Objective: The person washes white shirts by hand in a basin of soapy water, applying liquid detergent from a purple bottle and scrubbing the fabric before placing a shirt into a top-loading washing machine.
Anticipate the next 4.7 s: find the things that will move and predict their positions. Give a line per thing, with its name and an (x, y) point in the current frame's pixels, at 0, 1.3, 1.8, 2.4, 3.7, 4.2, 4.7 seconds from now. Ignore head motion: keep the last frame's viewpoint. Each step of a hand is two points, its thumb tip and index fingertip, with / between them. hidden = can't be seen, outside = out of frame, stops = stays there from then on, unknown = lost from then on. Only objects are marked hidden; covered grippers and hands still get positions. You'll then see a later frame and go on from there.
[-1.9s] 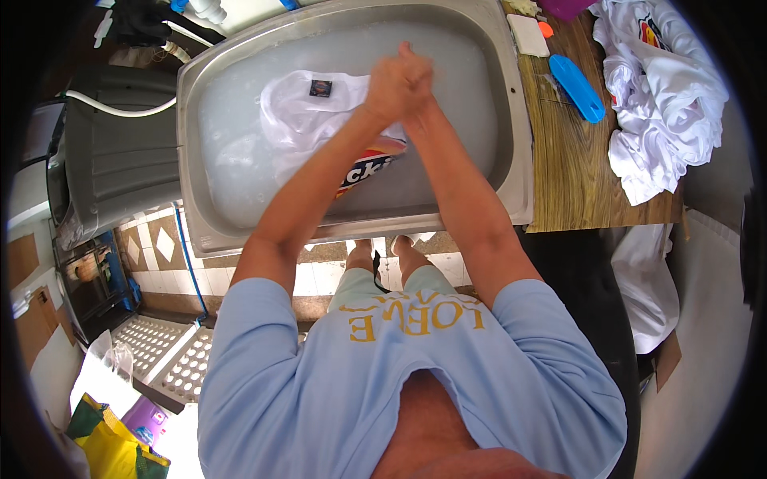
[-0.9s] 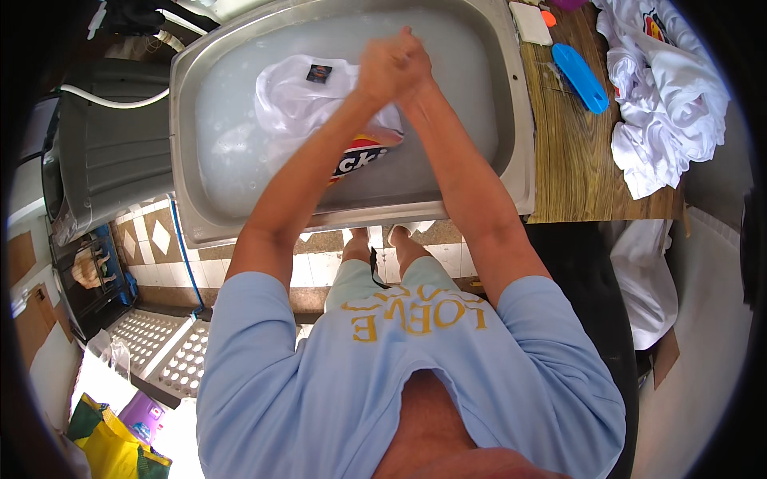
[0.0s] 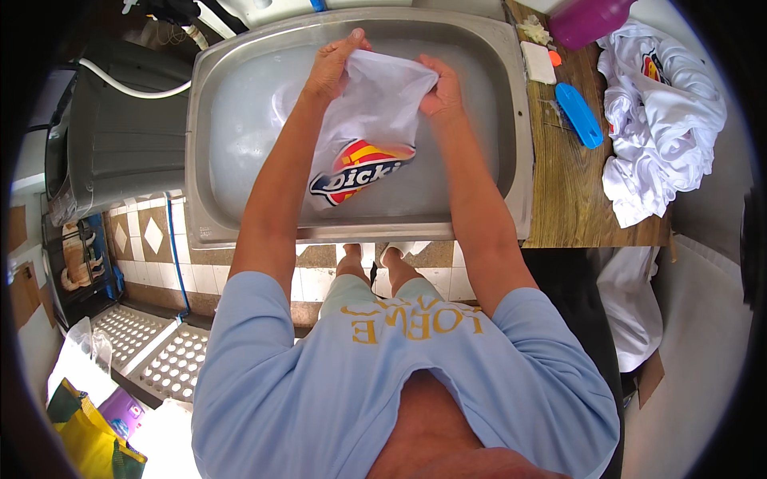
left hand: (370, 40)/(372, 49) (401, 50)/(379, 65) (404, 70)/(410, 74) (407, 73)/(412, 74) (408, 83)/(410, 76) (397, 73)/(408, 71) (403, 70)/(408, 65)
right hand: (422, 52)/(416, 55) (460, 42)/(440, 57) (449, 50)/(443, 67) (435, 68)/(437, 59) (420, 78)/(424, 76) (426, 69)/(428, 68) (435, 64)/(428, 67)

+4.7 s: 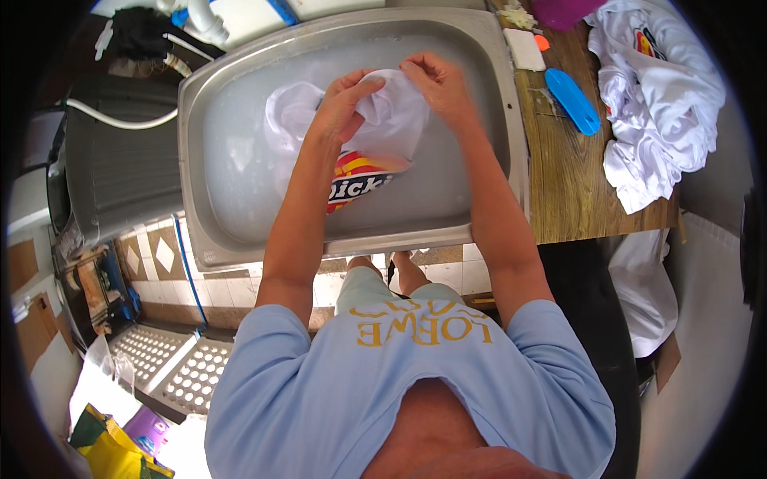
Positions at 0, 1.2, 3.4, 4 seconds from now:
white Dickies logo T-shirt: (352, 141) (377, 94) (352, 142) (362, 135)
left hand: (376, 78)/(382, 72) (503, 58)/(510, 51) (343, 96)/(347, 93) (360, 92)/(365, 91)
right hand: (409, 66)/(404, 70) (466, 76)/(447, 67) (362, 92)/(358, 81) (388, 97)/(383, 85)

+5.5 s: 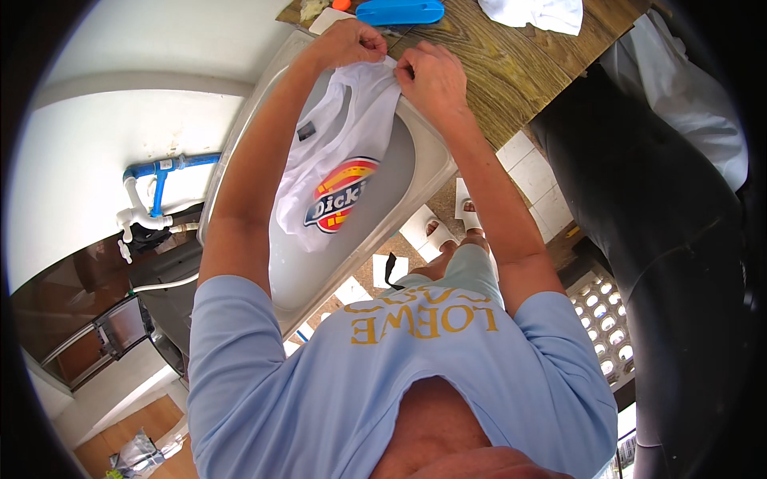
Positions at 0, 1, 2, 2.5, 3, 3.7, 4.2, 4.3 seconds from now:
left hand: (382, 59)/(379, 54) (383, 58)/(380, 55) (385, 58)/(380, 53) (384, 58)/(381, 53) (389, 55)/(385, 52) (394, 55)/(390, 50) (401, 50)/(394, 44) (399, 50)/(392, 46)

